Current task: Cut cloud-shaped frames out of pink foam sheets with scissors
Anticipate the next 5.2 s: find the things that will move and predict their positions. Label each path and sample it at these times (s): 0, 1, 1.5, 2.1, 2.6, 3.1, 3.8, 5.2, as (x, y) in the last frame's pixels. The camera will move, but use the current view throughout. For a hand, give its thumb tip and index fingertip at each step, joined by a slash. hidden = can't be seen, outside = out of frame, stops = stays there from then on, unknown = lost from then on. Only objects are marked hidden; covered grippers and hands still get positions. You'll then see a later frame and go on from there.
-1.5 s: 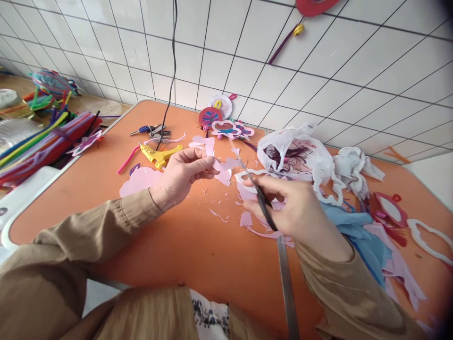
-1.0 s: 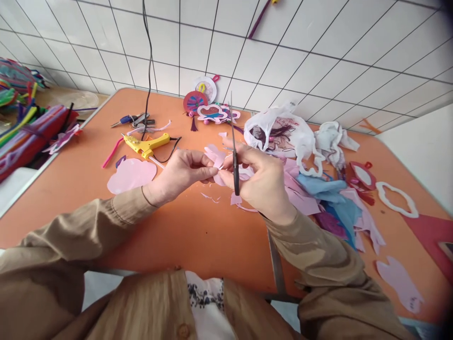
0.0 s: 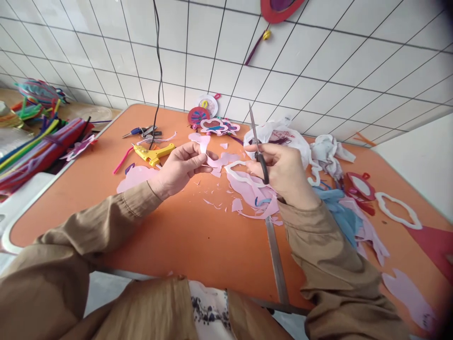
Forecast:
black-handled scissors: (246, 156) (258, 148) (257, 149) (242, 155) (240, 161) (251, 152) (226, 166) (158, 233)
pink foam cut-out frame: (208, 154) (215, 159) (209, 164) (216, 180) (216, 189) (207, 177) (199, 179) (164, 115)
left hand: (211, 155)/(203, 158) (219, 166)/(212, 166) (219, 175)/(215, 173) (227, 164)/(214, 178) (225, 184)/(217, 179) (220, 171)/(211, 173) (212, 163)/(205, 168) (158, 89)/(151, 105)

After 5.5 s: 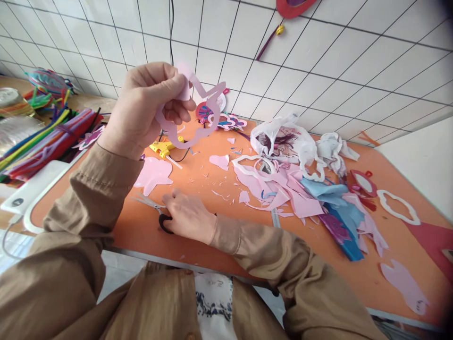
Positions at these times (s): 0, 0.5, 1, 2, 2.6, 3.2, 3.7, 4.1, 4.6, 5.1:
black-handled scissors: (161, 209) (155, 204) (208, 181) stops
pink foam cut-out frame: (190, 107) (191, 108) (194, 121) (223, 147) (234, 138) (232, 142) (230, 139) (235, 136) (231, 151) (233, 137)
left hand: (190, 75)/(182, 95) (194, 78)/(185, 98) (198, 95)/(192, 110) (244, 141)/(225, 146) (235, 107)/(228, 131) (241, 126)/(229, 140) (221, 90)/(224, 129) (229, 107)/(224, 131) (239, 134)/(226, 146) (234, 131)/(226, 139)
right hand: (164, 219)/(165, 209) (168, 201)/(160, 196) (224, 177)/(217, 164) (245, 142)/(237, 143) (249, 127)/(249, 135) (254, 127)/(252, 125) (243, 135)/(247, 141) (249, 130)/(251, 136) (245, 133)/(243, 139) (252, 127)/(254, 137)

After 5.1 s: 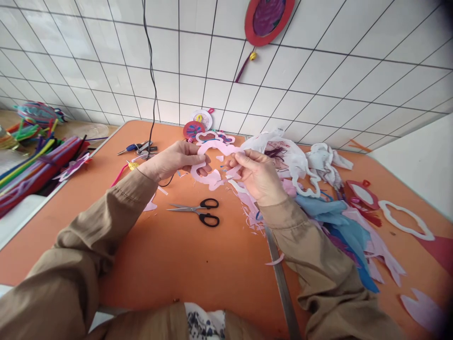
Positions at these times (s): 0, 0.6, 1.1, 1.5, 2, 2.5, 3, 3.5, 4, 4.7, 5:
black-handled scissors: (194, 210) (193, 210) (195, 217) (198, 206) (244, 148) (233, 158) (227, 161) (230, 160) (236, 156) (260, 142) (238, 167)
pink foam cut-out frame: (214, 162) (199, 164) (197, 161) (193, 166) (200, 180) (205, 184) (205, 185) (205, 185) (207, 179) (211, 170) (200, 149)
left hand: (214, 158)/(209, 165) (205, 155)/(204, 157) (204, 142)/(203, 156) (203, 149)/(200, 160) (206, 157)/(202, 175) (210, 140)/(207, 174) (217, 158)/(213, 178) (213, 161)/(209, 176) (214, 153)/(206, 169) (213, 153)/(210, 164) (196, 130)/(197, 139)
right hand: (232, 153)/(237, 161) (206, 206)/(203, 206) (212, 219)/(202, 217) (211, 216)/(195, 206) (226, 163)/(233, 148) (217, 175)/(215, 158) (216, 180)/(210, 162) (219, 178)/(214, 165) (217, 172)/(220, 162) (240, 158)/(238, 149) (237, 186)/(223, 177)

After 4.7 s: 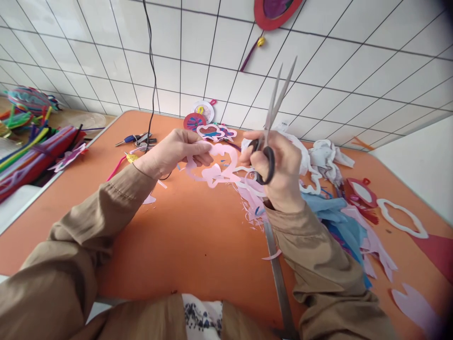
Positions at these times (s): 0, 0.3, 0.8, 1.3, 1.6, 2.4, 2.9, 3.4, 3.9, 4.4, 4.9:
black-handled scissors: (266, 134) (242, 161) (271, 136) (232, 147) (229, 155) (253, 139) (249, 140) (244, 143) (248, 141) (245, 143) (240, 150)
pink foam cut-out frame: (212, 163) (201, 141) (203, 135) (190, 173) (194, 180) (215, 158) (213, 161) (214, 170) (217, 161) (211, 162) (211, 170)
left hand: (214, 146)/(211, 157) (198, 121)/(198, 131) (194, 119)/(193, 126) (196, 145)/(180, 151) (202, 155)/(189, 158) (209, 139)/(212, 149) (208, 141)/(211, 151) (209, 138)/(213, 160) (207, 143)/(212, 155) (199, 124)/(212, 154) (214, 149)/(213, 161)
right hand: (244, 151)/(241, 142) (240, 180)/(224, 171) (247, 147)/(249, 139) (217, 160)/(219, 152) (212, 171)/(211, 162) (231, 151)/(237, 142) (229, 151)/(235, 144) (223, 157)/(230, 150) (229, 151)/(233, 146) (224, 156)/(232, 148) (220, 166)/(228, 155)

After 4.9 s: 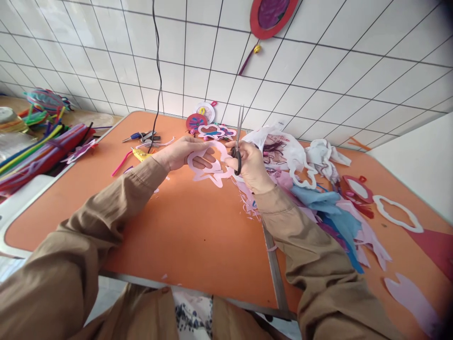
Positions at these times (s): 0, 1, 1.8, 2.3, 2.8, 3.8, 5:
black-handled scissors: (237, 144) (236, 150) (239, 158) (223, 172) (223, 175) (205, 211) (203, 213)
pink foam cut-out frame: (210, 162) (212, 175) (206, 197) (195, 202) (191, 206) (191, 194) (190, 198)
left hand: (214, 142)/(213, 154) (213, 158)/(209, 168) (204, 174)/(204, 183) (185, 180)/(188, 188) (190, 184)/(192, 191) (178, 173)/(186, 179) (182, 176)/(185, 186)
right hand: (219, 158)/(226, 148) (216, 166)/(226, 158) (217, 177)/(225, 166) (205, 195)/(213, 183) (204, 193)/(213, 181) (216, 227)/(198, 231) (204, 231)/(195, 231)

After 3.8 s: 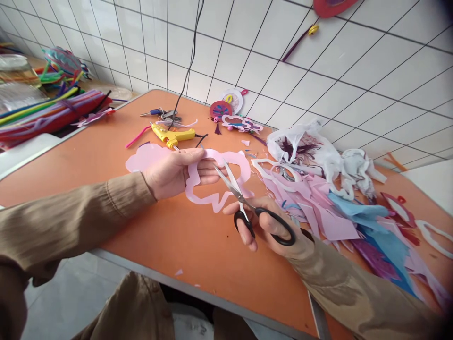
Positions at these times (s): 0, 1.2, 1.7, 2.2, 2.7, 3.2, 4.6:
left hand: (204, 151)/(216, 158) (212, 153)/(214, 166) (211, 153)/(212, 166) (209, 153)/(212, 165) (211, 151)/(209, 165) (215, 151)/(207, 165) (220, 160)/(210, 170)
right hand: (261, 218)/(225, 222) (242, 222)/(220, 222) (239, 221)/(219, 221) (246, 224)/(223, 224) (248, 227)/(235, 246) (252, 233)/(224, 228) (255, 233)/(227, 228)

